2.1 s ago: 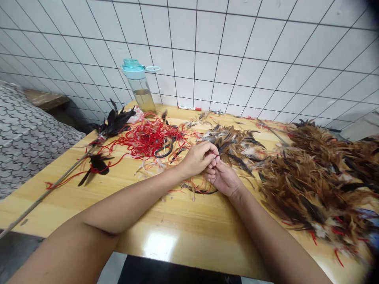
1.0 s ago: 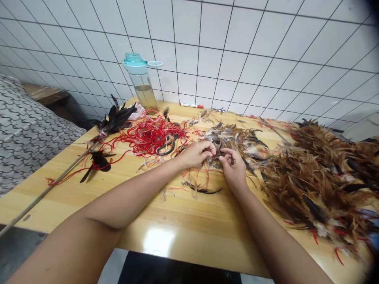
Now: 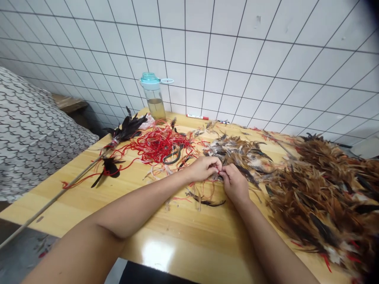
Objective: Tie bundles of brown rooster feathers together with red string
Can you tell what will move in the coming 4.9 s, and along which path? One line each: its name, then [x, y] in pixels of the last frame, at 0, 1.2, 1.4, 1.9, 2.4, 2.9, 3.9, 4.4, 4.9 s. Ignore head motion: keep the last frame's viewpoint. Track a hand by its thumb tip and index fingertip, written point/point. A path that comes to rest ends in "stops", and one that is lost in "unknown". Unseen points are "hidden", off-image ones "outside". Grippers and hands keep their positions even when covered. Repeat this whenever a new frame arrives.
left hand: [216, 169]/[220, 171] [218, 171]/[216, 171] [221, 172]/[217, 170] [224, 171]/[219, 171] [221, 169]/[217, 169] [221, 176]/[217, 174] [217, 175]/[217, 174] [217, 174]/[217, 173] [229, 169]/[223, 175]
right hand: [222, 171]/[219, 173] [224, 174]/[222, 177] [224, 174]/[221, 178] [224, 176]/[220, 177] [224, 177]/[220, 179] [223, 176]/[217, 179] [225, 173]/[221, 179] [225, 173]/[220, 179] [233, 171]/[224, 173]

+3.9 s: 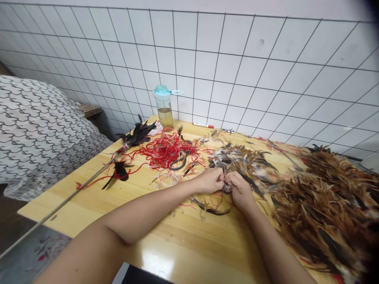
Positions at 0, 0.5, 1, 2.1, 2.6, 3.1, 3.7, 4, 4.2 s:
brown feather bundle: [227, 180] [227, 181] [232, 177] [232, 166] [232, 165] [230, 168] [230, 169] [229, 172] [229, 174]
left hand: [222, 183]/[222, 182] [222, 182]/[222, 181] [234, 178]/[228, 183] [231, 177]/[228, 173] [230, 174]/[226, 174] [223, 174]/[224, 175] [224, 176]/[224, 179] [226, 178]/[224, 181] [224, 179]/[223, 182]
right hand: [230, 182]/[226, 187] [230, 181]/[225, 187] [238, 180]/[229, 181] [228, 177]/[229, 182] [227, 176]/[229, 180] [231, 176]/[230, 174] [231, 176]/[227, 176] [231, 177]/[227, 178] [230, 179]/[227, 180]

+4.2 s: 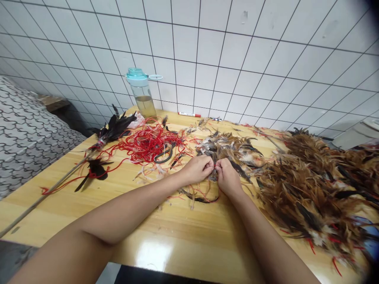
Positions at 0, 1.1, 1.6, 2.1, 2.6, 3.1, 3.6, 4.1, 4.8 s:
brown feather bundle: [216, 162] [216, 162] [217, 161] [216, 162] [216, 161] [218, 158] [222, 157] [264, 139] [334, 223]
left hand: [212, 167]/[211, 170] [210, 168]/[211, 171] [209, 168]/[210, 171] [205, 168]/[207, 171] [202, 165]/[204, 168] [210, 162]/[211, 164] [212, 165]/[213, 165] [203, 156]/[207, 155] [201, 157]/[205, 158]
right hand: [218, 167]/[215, 168] [214, 170]/[215, 172] [217, 171]/[216, 173] [219, 171]/[218, 173] [223, 172]/[221, 173] [218, 164]/[218, 174] [215, 169]/[219, 173] [255, 158]/[253, 159] [336, 235]/[339, 235]

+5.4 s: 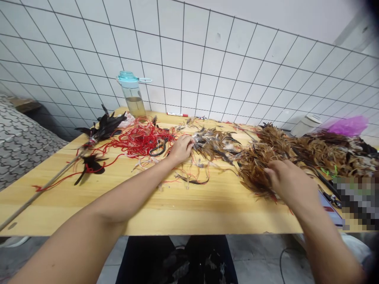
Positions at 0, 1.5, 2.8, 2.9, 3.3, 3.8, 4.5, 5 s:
dark and brown feather bundle: hidden hidden [235, 144] [232, 145] [229, 146] [196, 135] [198, 141] [202, 137]
left hand: [191, 145]/[194, 144] [218, 151]/[217, 152] [217, 152]/[213, 153] [216, 151]/[212, 153] [212, 147]/[206, 149] [194, 141]/[191, 143] [196, 142]/[193, 144] [197, 143]/[195, 145]
right hand: [267, 169]/[268, 167] [226, 161]/[227, 153] [234, 155]/[229, 161] [232, 156]/[228, 162] [228, 156]/[224, 162] [198, 145]/[193, 147] [196, 153]/[195, 158] [201, 146]/[200, 152]

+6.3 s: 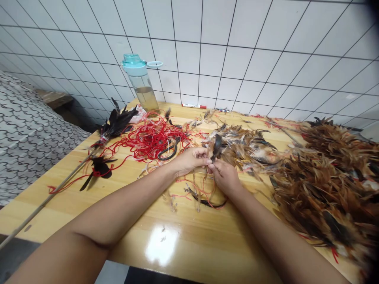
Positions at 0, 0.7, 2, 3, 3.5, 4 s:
dark and brown feather bundle: [216, 148] [216, 145] [213, 146] [216, 146] [245, 146] [262, 152]
left hand: [214, 163]/[208, 162] [216, 160]/[208, 160] [216, 158]/[210, 159] [218, 161]/[209, 161] [210, 165]/[213, 165] [219, 180]/[214, 178]
right hand: [209, 164]/[209, 173] [212, 161]/[211, 167] [214, 159]/[214, 166] [215, 161]/[212, 167] [247, 156]/[245, 162] [261, 167]/[255, 173]

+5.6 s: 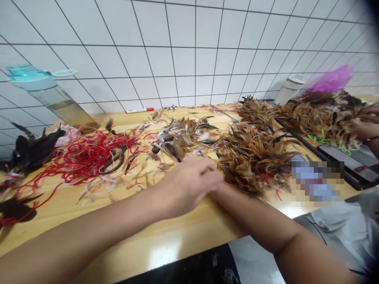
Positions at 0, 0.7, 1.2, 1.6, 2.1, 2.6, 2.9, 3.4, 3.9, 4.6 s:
dark and brown feather bundle: hidden hidden hidden [183, 144] [157, 149] [162, 147] stops
long curved dark feather: [168, 192] [168, 192] [168, 192] [168, 192] [168, 192] [161, 167] [157, 167] [136, 166] [127, 181] hidden
left hand: [215, 185]/[223, 183] [257, 165]/[259, 168] [207, 144]/[218, 142] [132, 194]/[137, 192] [145, 189]/[150, 194] [144, 162]/[147, 164] [134, 166]/[142, 165] [117, 153]/[124, 152] [108, 150]/[115, 151] [144, 164]/[150, 165]

